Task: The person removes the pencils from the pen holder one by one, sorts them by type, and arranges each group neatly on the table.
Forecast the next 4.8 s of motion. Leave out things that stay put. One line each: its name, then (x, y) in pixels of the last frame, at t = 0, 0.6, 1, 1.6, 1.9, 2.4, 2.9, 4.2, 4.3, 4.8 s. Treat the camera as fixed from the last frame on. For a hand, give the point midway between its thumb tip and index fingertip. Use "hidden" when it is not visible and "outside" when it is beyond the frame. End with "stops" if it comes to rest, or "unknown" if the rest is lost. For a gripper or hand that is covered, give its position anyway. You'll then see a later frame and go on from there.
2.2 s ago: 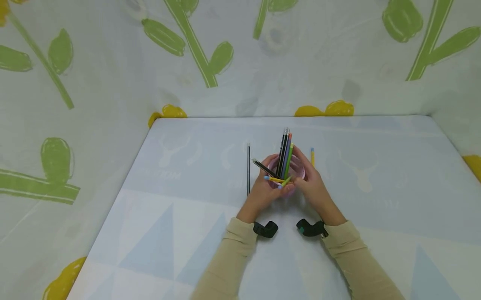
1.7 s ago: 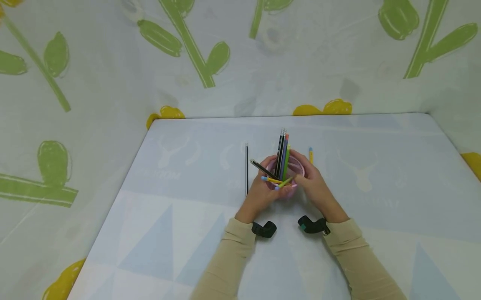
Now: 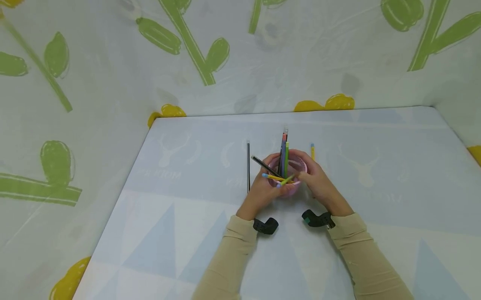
lime green pencil with blue-grey cap: (287, 180) (287, 180) (287, 180) (287, 180) (287, 180) (287, 180) (287, 180) (287, 180) (287, 180) (276, 167)
left hand: (288, 169) (284, 170) (284, 170) (285, 170) (285, 170) (285, 170) (285, 170) (285, 170) (284, 169) (276, 163)

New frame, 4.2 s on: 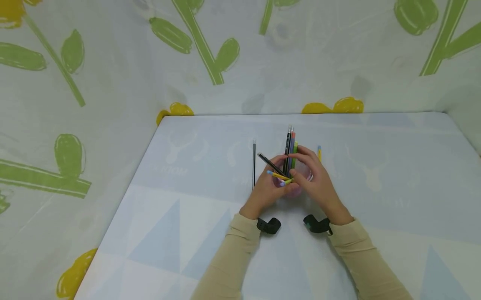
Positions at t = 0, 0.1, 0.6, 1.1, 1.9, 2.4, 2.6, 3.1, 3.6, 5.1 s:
black and white striped pencil: (272, 165) (272, 165) (274, 165) (273, 165) (272, 164) (262, 160) (258, 158) (248, 156) (234, 156) (240, 169)
lime green pencil with blue-grey cap: (289, 181) (289, 181) (282, 168) stops
left hand: (292, 170) (291, 170) (283, 163) (282, 162) (277, 162) (263, 160) (260, 158) (245, 152) (235, 148) (243, 165)

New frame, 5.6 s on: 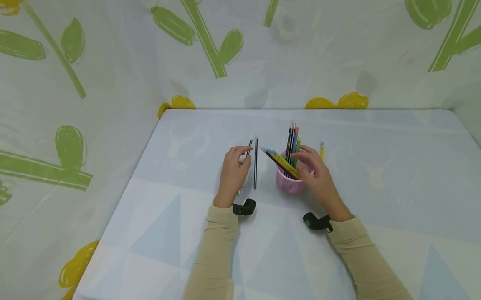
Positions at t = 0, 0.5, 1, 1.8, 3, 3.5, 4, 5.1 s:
left hand: (249, 152) (258, 152) (264, 156) (274, 160) stops

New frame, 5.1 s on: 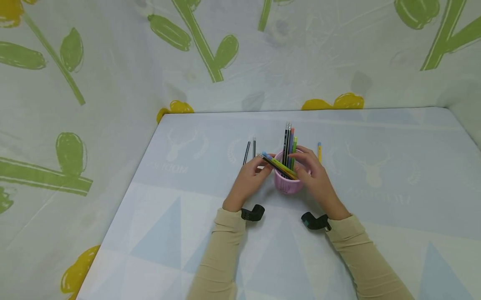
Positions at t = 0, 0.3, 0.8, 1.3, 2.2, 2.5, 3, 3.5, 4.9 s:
left hand: (273, 160) (273, 161) (273, 161) (273, 161) (273, 161) (273, 161) (277, 162) (280, 166) (286, 164)
right hand: (291, 161) (291, 161) (291, 161) (291, 161) (291, 161) (291, 161) (291, 162) (291, 161) (286, 171)

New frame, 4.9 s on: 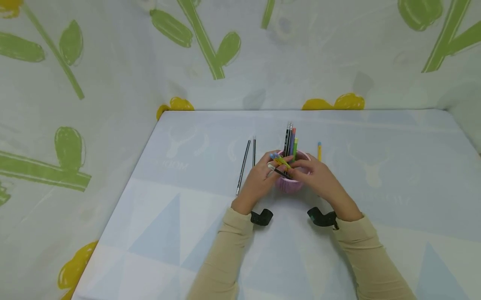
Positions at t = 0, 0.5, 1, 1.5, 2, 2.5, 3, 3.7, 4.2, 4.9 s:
lime green pencil with blue-grey cap: (285, 163) (290, 158) (325, 145) (354, 140) (336, 155) (330, 160) stops
right hand: (287, 170) (290, 166) (318, 147) (348, 140) (332, 151) (326, 158) stops

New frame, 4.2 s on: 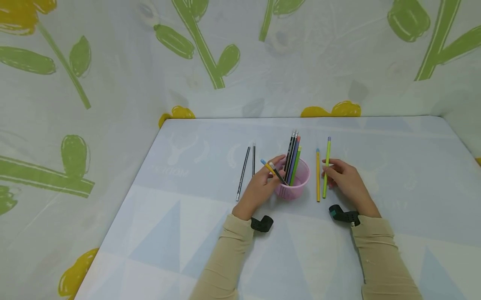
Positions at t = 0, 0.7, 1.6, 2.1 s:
pink pen holder: (291, 179) (291, 180) (291, 179) (308, 195)
left hand: (284, 164) (284, 164) (284, 164) (298, 174)

